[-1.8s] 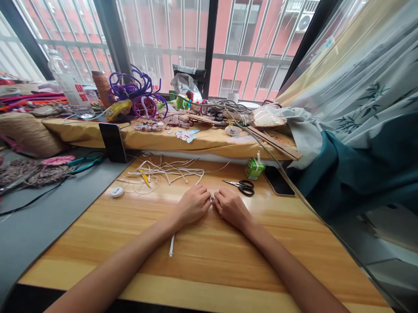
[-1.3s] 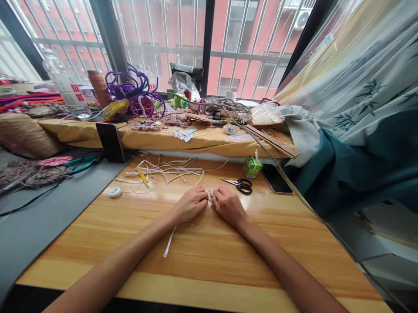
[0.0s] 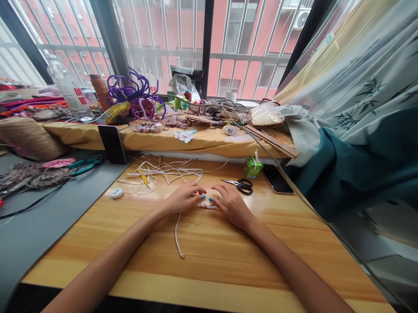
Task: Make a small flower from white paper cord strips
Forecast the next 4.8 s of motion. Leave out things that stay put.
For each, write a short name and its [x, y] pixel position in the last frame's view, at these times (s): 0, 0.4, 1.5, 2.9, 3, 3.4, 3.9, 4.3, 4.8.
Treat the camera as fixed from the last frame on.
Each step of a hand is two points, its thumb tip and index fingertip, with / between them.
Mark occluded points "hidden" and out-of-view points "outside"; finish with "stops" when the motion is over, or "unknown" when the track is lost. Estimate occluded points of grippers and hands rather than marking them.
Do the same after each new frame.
small white paper cord flower: [208, 206] [206, 206] [208, 202] [213, 205] [215, 212] [208, 200] [211, 200] [209, 201] [211, 198]
left hand: [202, 195]/[207, 195] [202, 204]/[203, 206] [207, 201]/[208, 202] [209, 207]/[213, 214] [211, 208]/[214, 216] [203, 195]/[208, 196] [206, 200]/[209, 203] [206, 201]/[208, 210] [206, 201]/[212, 204]
right hand: [213, 200]/[211, 190] [210, 206]/[209, 206] [210, 203]/[208, 205] [221, 192]/[221, 197] [224, 189]/[222, 193] [212, 200]/[209, 200] [214, 201]/[215, 206] [212, 201]/[213, 206] [216, 198]/[214, 204]

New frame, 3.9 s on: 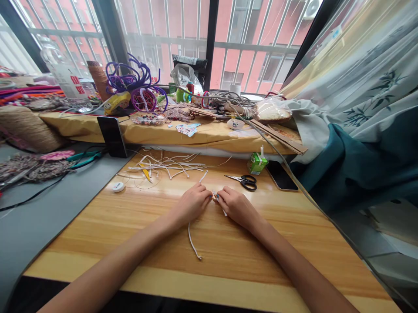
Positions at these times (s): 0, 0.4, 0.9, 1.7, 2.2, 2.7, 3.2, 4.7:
black-handled scissors: [244, 181] [244, 181] [244, 181] [244, 181] [245, 184] [223, 191] [216, 199] [213, 202]
small white paper cord flower: [215, 196] [213, 197] [215, 194] [217, 186] [205, 175] [197, 177] [199, 177] [201, 181]
left hand: [210, 196]/[213, 199] [210, 197]/[211, 205] [210, 196]/[216, 200] [214, 186]/[220, 192] [200, 175]/[204, 179] [191, 173]/[195, 178] [193, 172]/[197, 177] [195, 175]/[198, 181]
right hand: [218, 197]/[219, 202] [216, 197]/[217, 202] [220, 194]/[218, 200] [222, 190]/[217, 190] [248, 184]/[243, 180] [225, 198]/[216, 182] [210, 203]/[206, 198] [208, 209]/[211, 211]

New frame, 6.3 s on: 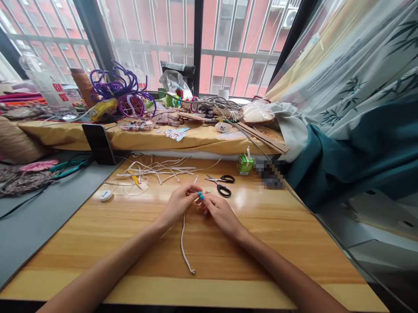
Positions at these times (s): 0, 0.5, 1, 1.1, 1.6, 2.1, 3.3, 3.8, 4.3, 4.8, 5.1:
left hand: [200, 192]/[201, 191] [201, 197]/[202, 198] [199, 196]/[202, 199] [198, 195]/[203, 195] [196, 199]/[202, 198] [199, 200]/[197, 203] [197, 192]/[195, 195] [197, 189]/[198, 186] [198, 189]/[200, 193] [201, 191]/[204, 194] [200, 190]/[204, 190]
right hand: [201, 197]/[194, 204] [206, 199]/[197, 199] [208, 199]/[202, 203] [209, 198]/[203, 199] [212, 197]/[210, 197] [211, 199]/[206, 198] [207, 193]/[204, 196] stops

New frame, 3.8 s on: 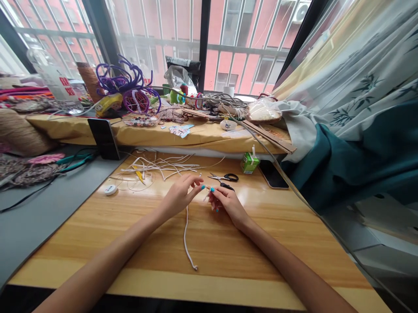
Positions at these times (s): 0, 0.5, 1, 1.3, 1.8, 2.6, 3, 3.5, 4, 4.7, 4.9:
left hand: [201, 187]/[202, 184] [202, 187]/[203, 191] [204, 188]/[207, 192] [204, 188]/[207, 188] [204, 195]/[209, 196] [204, 198]/[209, 200] [204, 198]/[209, 201] [200, 187]/[203, 192] [204, 192]/[209, 194] [205, 192]/[206, 187] [206, 193]/[208, 191]
right hand: [211, 189]/[209, 198] [210, 191]/[205, 193] [211, 191]/[207, 196] [210, 190]/[206, 196] [209, 195]/[206, 202] [209, 197]/[207, 205] [209, 198]/[208, 205] [211, 192]/[206, 197] [212, 190]/[209, 191] [209, 192]/[207, 199] [207, 196]/[207, 204]

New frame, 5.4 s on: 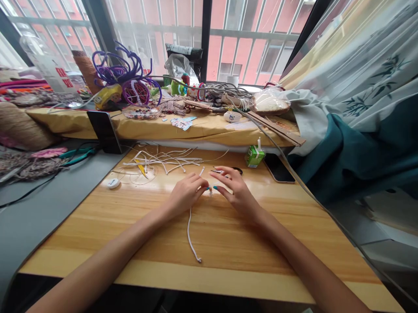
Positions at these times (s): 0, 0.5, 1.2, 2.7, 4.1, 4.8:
right hand: [218, 187]/[210, 175] [215, 189]/[212, 189] [215, 193]/[213, 193] [214, 185]/[209, 186] [213, 190]/[208, 196] [211, 193]/[207, 200]

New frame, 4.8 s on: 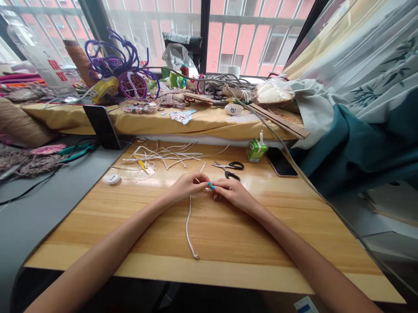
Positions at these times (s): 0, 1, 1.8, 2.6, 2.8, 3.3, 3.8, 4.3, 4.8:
left hand: [209, 184]/[210, 185] [213, 184]/[216, 190] [209, 183]/[214, 183] [212, 186]/[212, 174] [208, 183]/[212, 181] [208, 181]/[209, 183] [207, 180]/[212, 182] [212, 189]/[213, 187] [209, 194]/[210, 196]
right hand: [212, 187]/[209, 195] [213, 188]/[212, 195] [215, 187]/[211, 191] [214, 181]/[212, 182] [212, 186]/[211, 185] [212, 182]/[211, 183] [215, 180]/[214, 185] [209, 190]/[212, 198] [210, 196]/[216, 207]

